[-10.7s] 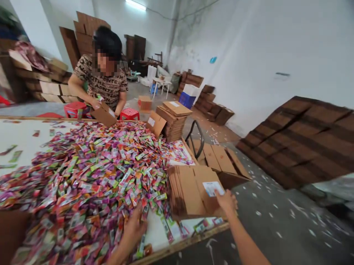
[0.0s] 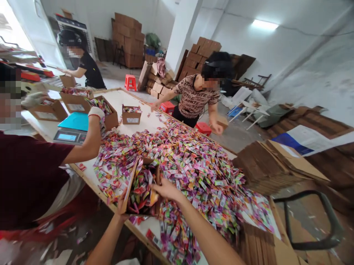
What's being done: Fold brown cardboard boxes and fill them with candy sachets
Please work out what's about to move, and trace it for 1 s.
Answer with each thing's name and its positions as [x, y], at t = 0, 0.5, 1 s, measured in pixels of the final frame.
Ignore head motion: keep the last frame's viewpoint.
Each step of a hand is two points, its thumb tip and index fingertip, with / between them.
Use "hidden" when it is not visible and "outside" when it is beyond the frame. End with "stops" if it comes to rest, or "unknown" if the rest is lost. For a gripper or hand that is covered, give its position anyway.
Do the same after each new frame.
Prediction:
brown cardboard box with white label: [142, 188] [119, 174] [120, 178]
handful of colorful candy sachets: [142, 188] [119, 171] [121, 172]

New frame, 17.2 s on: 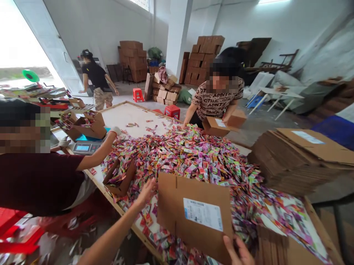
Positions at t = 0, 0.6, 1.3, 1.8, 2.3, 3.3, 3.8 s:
brown cardboard box with white label: [195, 216] [186, 229] [191, 226] [182, 227] [183, 233] [187, 245] [184, 249]
left hand: [156, 179]/[156, 178] [135, 182]/[127, 175] [132, 169]/[133, 163] [161, 184]/[160, 186] unknown
right hand: [223, 235]/[223, 234] [206, 234]/[204, 245] [206, 229]/[207, 241] [197, 231]/[195, 230] unknown

